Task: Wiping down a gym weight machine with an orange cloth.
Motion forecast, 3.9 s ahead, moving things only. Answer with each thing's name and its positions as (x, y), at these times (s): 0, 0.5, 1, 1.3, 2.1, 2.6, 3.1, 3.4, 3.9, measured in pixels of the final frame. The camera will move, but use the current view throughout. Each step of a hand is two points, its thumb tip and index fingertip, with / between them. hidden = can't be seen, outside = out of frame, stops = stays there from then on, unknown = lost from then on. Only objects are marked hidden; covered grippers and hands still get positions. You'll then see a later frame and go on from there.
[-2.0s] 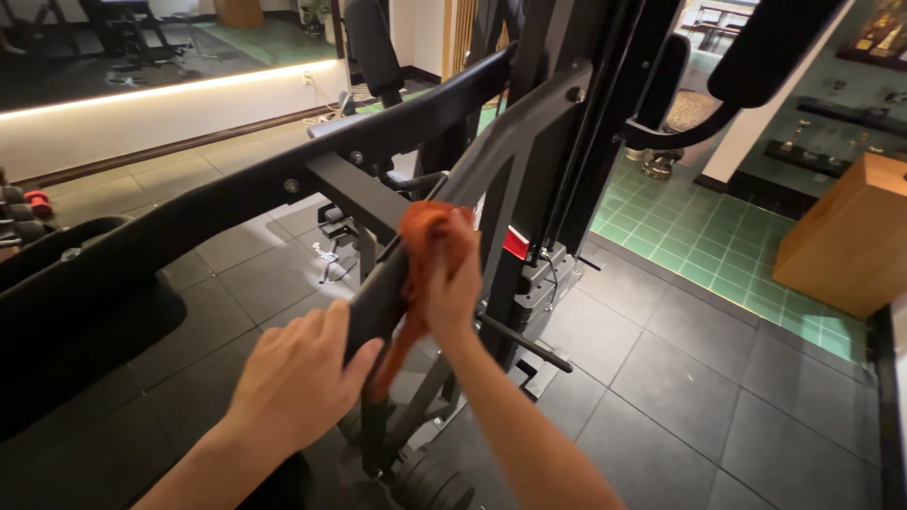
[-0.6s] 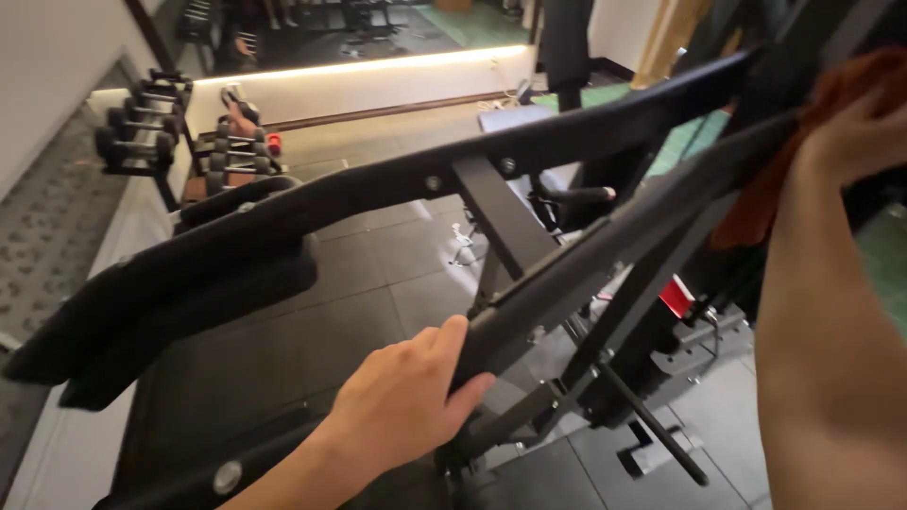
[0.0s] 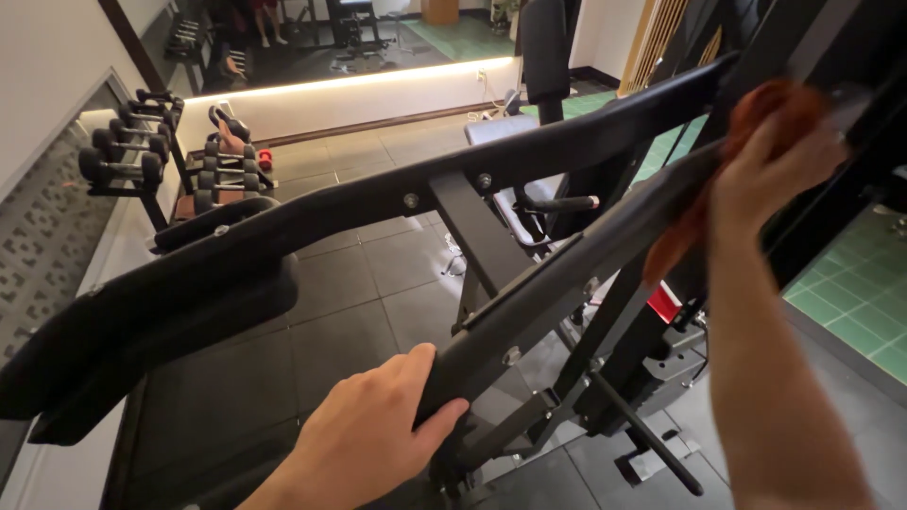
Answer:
orange cloth: (744, 142) (684, 187) (559, 282) (568, 275) (592, 258) (644, 218) (694, 172) (628, 218) (497, 363)
left hand: (460, 404)/(423, 379) (442, 406)/(410, 377) (446, 405)/(396, 400) (464, 381)/(415, 366) (491, 361)/(437, 356) (491, 362)/(436, 362) (487, 358)/(436, 361) (484, 357)/(435, 361) (449, 340)/(431, 359)
right hand: (770, 140)/(827, 125) (697, 170)/(747, 161) (564, 259)/(588, 249) (573, 255)/(597, 246) (597, 238)/(622, 224) (664, 187)/(692, 175) (717, 134)/(762, 126) (645, 191)/(669, 181) (501, 331)/(521, 315)

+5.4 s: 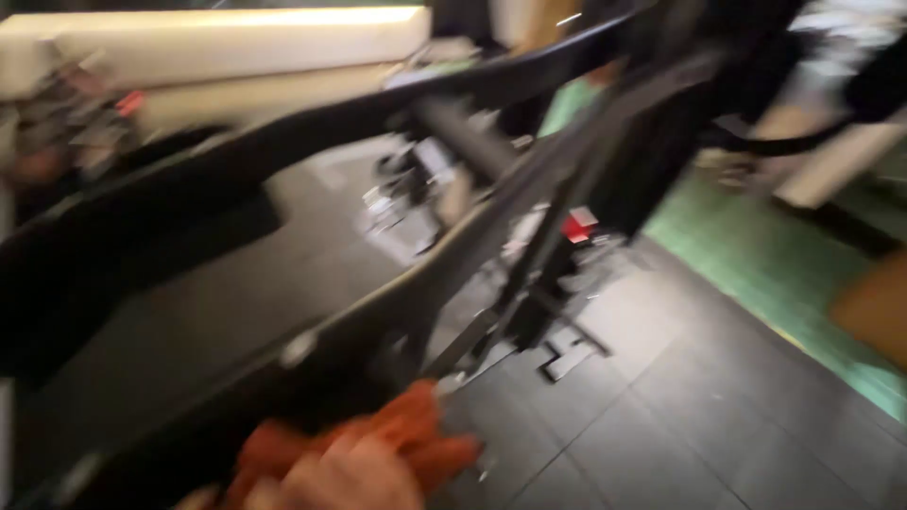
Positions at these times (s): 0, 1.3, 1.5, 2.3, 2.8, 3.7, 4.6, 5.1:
orange cloth: (366, 442) (320, 458) (358, 430) (450, 214) (438, 214) (596, 212) (668, 128) (654, 223)
left hand: (205, 504)/(198, 474) (207, 471)/(312, 409) (213, 420)/(322, 364) (285, 404)/(362, 397) (370, 452)/(415, 456) (493, 411)/(526, 432) (494, 416)/(521, 439) (488, 423)/(513, 440)
right hand: (297, 477)/(305, 459) (345, 488)/(341, 442) (385, 440)/(391, 397) (476, 197)/(497, 184) (464, 213)/(485, 185) (657, 203)/(642, 196) (665, 134)/(702, 128) (707, 217)/(673, 201)

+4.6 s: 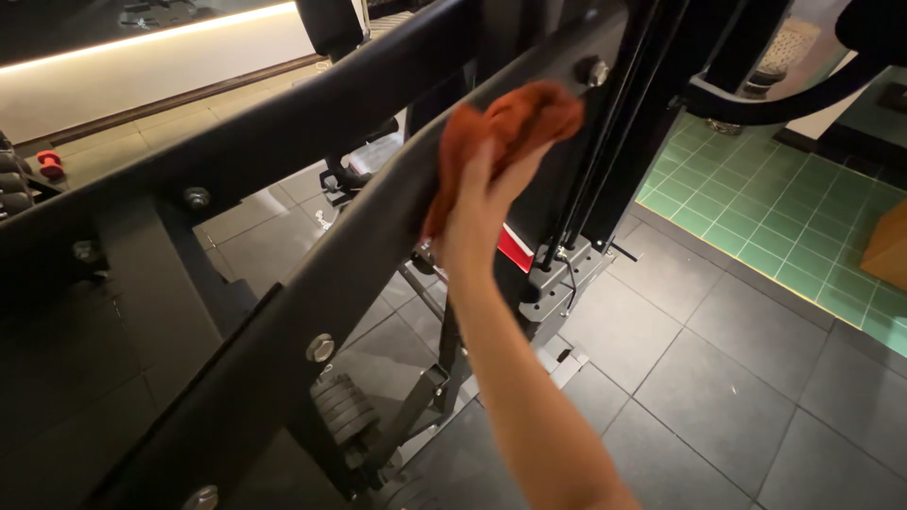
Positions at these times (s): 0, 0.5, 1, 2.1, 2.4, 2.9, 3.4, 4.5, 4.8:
orange cloth: (496, 135) (541, 240) (530, 152) (506, 213) (501, 227) (495, 338) (526, 350) (515, 347) (580, 394)
left hand: (412, 470)/(448, 489) (408, 477)/(440, 491) (410, 496)/(442, 502) (400, 509)/outside (415, 495)/(445, 501) (486, 429)/(509, 431) (518, 371)/(534, 380) (499, 403)/(511, 413) (509, 428)/(518, 439)
right hand: (485, 146)/(548, 125) (599, 228)/(562, 208) (501, 162)/(553, 143) unknown

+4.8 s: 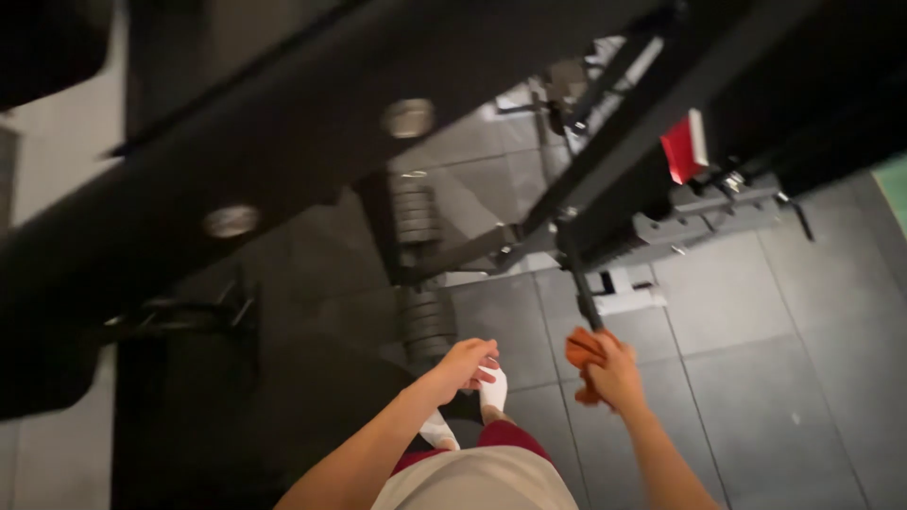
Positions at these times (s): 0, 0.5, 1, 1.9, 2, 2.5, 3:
orange cloth: (584, 357) (491, 249) (431, 231) (431, 229) (433, 234) (401, 240) (365, 231)
left hand: (491, 343)/(495, 356) (326, 354)/(345, 354) (314, 398)/(334, 396) (404, 249)/(412, 247) (405, 235)/(416, 234) (364, 249)/(397, 231) (301, 223)/(322, 211)
right hand: (596, 367)/(592, 336) (531, 241)/(511, 208) (474, 163)/(460, 159) (456, 184)/(426, 199) (458, 182)/(427, 186) (424, 224)/(394, 222) (369, 256)/(367, 246)

